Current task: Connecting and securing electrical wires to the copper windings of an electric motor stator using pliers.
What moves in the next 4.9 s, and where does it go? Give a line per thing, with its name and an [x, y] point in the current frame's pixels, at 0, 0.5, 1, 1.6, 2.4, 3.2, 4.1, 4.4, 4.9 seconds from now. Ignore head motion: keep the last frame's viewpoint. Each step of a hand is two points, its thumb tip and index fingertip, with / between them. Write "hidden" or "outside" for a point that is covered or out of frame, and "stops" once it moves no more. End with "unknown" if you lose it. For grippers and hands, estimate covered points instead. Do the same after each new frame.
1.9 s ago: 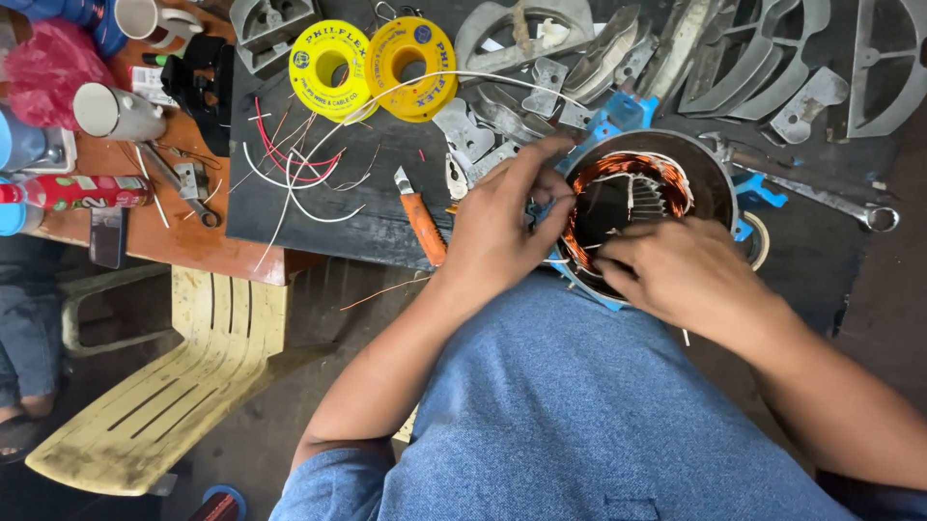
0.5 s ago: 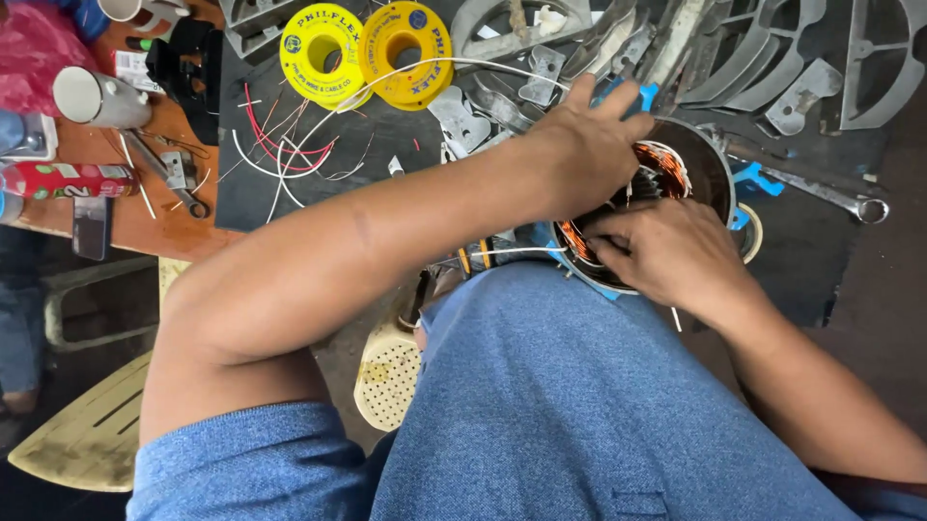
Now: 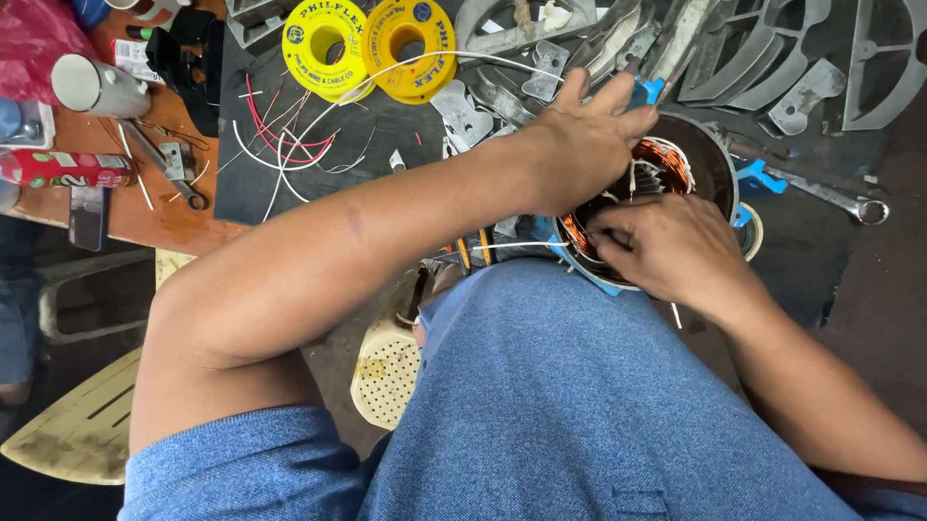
left hand: [565, 167]/[587, 180] [574, 157]/[594, 173] [574, 165]/[580, 176] [552, 167]/[571, 184] [563, 173]/[569, 183] [575, 178]/[565, 190] [693, 239]/[713, 180] [736, 241]/[755, 209] [773, 235]/[770, 220]
right hand: [600, 237]/[592, 235] [588, 224]/[615, 240] [585, 218]/[618, 237] [587, 214]/[609, 230] [586, 214]/[609, 222] [593, 219]/[601, 227] [762, 199]/[755, 198] [763, 196]/[758, 196] [767, 207]/[765, 207]

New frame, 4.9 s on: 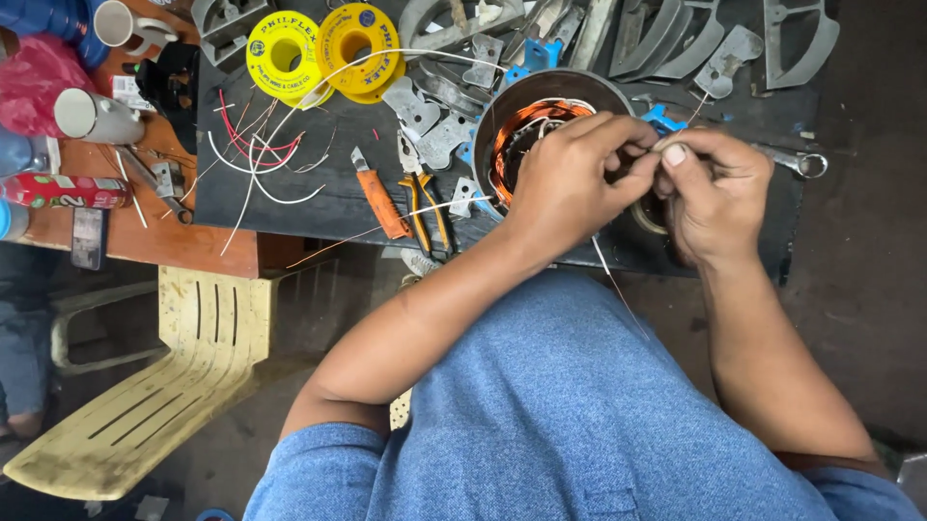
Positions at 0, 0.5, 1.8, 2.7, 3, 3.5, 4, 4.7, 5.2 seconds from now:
left hand: [654, 160]/[650, 147] [639, 153]/[649, 142] [567, 194]/[597, 136] [502, 172]/[504, 165] [457, 103]/[458, 99] [494, 114]/[499, 116] [484, 119]/[472, 74] [499, 127]/[495, 73] [512, 114]/[501, 118]
right hand: [664, 146]/[663, 146] [657, 161]/[656, 145] [653, 171]/[667, 148] [516, 190]/[510, 170] [521, 185]/[501, 155] [520, 191]/[516, 176] [552, 201]/[533, 170] [536, 213]/[524, 197] [529, 215]/[527, 201]

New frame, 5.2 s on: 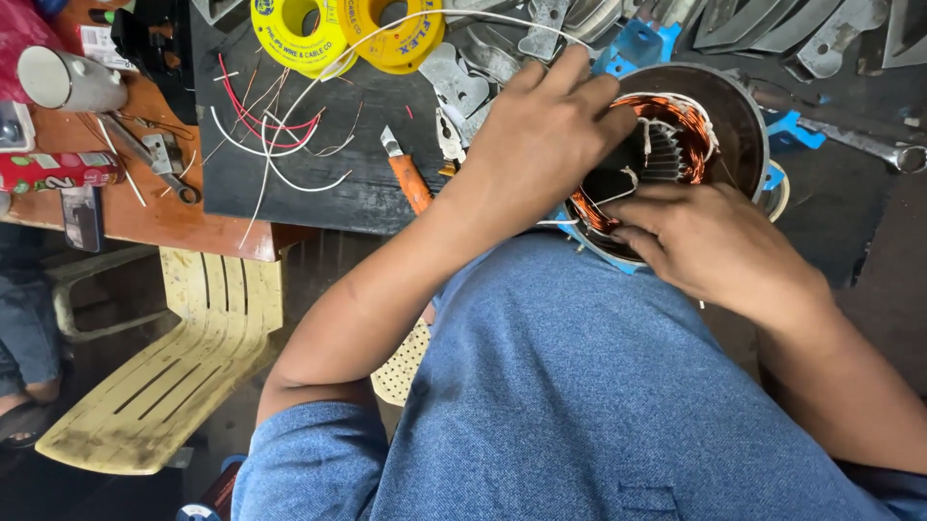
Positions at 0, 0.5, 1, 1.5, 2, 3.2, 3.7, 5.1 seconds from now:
left hand: [618, 126]/[602, 131] [614, 113]/[596, 98] [598, 95]/[578, 89] [604, 148]/[596, 109] [581, 185]/[570, 201] [578, 135]/[583, 165] [570, 134]/[572, 151] unknown
right hand: [616, 237]/[609, 217] [641, 245]/[602, 196] [634, 223]/[618, 196] [628, 232]/[616, 196] [623, 231]/[618, 221] [617, 234]/[609, 215] [604, 191]/[615, 199] [645, 165]/[640, 168]

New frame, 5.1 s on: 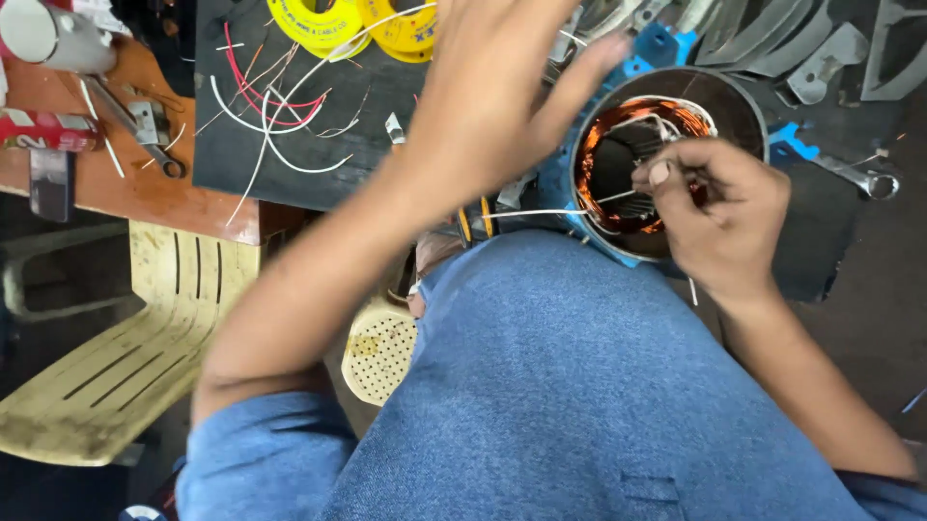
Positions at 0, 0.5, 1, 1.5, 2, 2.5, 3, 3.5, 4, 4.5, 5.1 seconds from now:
long white insulation sleeve: [356, 35] [356, 35] [356, 35] [356, 35] [356, 35] [373, 18] outside outside [912, 47] outside outside
right hand: [656, 162]/[651, 165] [659, 163]/[650, 164] [655, 168]/[651, 168] [665, 179]/[652, 175] [778, 349]/[737, 354] [625, 361]/[607, 337] [659, 330]/[658, 294] [766, 244]/[777, 260] [683, 202]/[676, 182] [670, 194]/[656, 174] [643, 200]/[640, 174]

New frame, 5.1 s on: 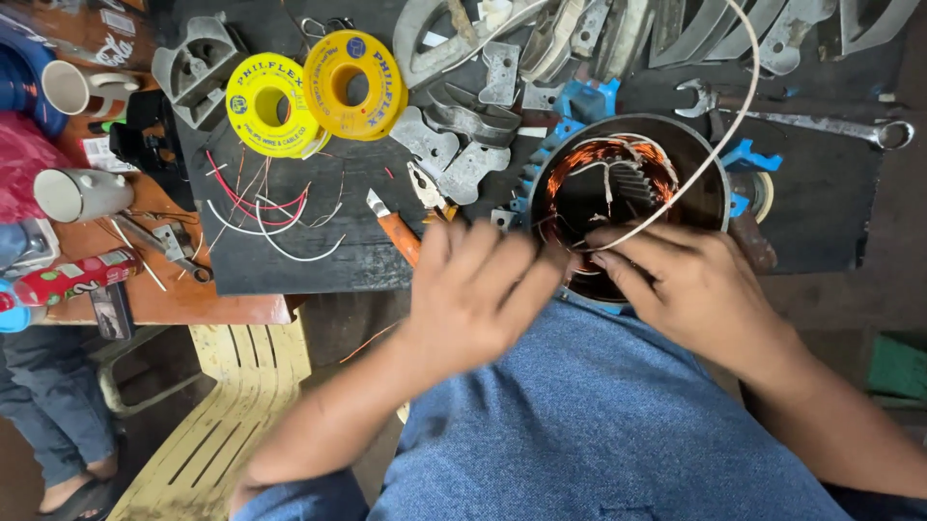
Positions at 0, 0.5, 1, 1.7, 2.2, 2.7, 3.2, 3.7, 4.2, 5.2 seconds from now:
long white insulation sleeve: [746, 22] [735, 4] [719, 4] [672, 5] [903, 89] outside [570, 43] outside [407, 53] [382, 56]
orange utility knife: [397, 232] [397, 232] [397, 232] [397, 232] [397, 232] [397, 232] [397, 232] [388, 246] [378, 275] [384, 267]
left hand: [562, 252]/[556, 249] [589, 265]/[591, 243] [594, 263]/[600, 250] [591, 262]/[593, 247] [529, 326]/[512, 313] [758, 482]/[770, 459] [283, 296]/[281, 303] [313, 254]/[311, 247] [332, 266]/[327, 268] [322, 262]/[317, 266]
right hand: [600, 259]/[591, 233] [602, 254]/[604, 253] [600, 257]/[601, 259] [608, 248]/[614, 246] [833, 257]/[855, 269] [815, 313]/[799, 299] [583, 482]/[590, 451] [389, 291]/[387, 244] [384, 300]/[357, 262] [380, 298]/[358, 269]

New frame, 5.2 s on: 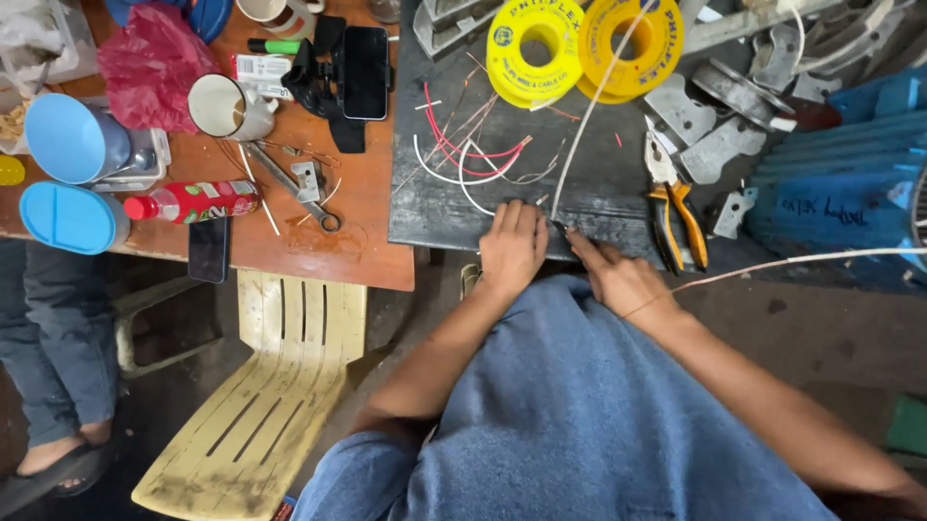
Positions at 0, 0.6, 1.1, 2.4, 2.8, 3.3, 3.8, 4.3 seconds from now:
long white insulation sleeve: [634, 29] outside stops
orange utility knife: [577, 243] [639, 227] stops
left hand: [540, 223]/[534, 226] outside outside outside outside outside outside outside
right hand: [590, 271]/[569, 238] [810, 398]/[798, 369] outside outside outside outside outside outside

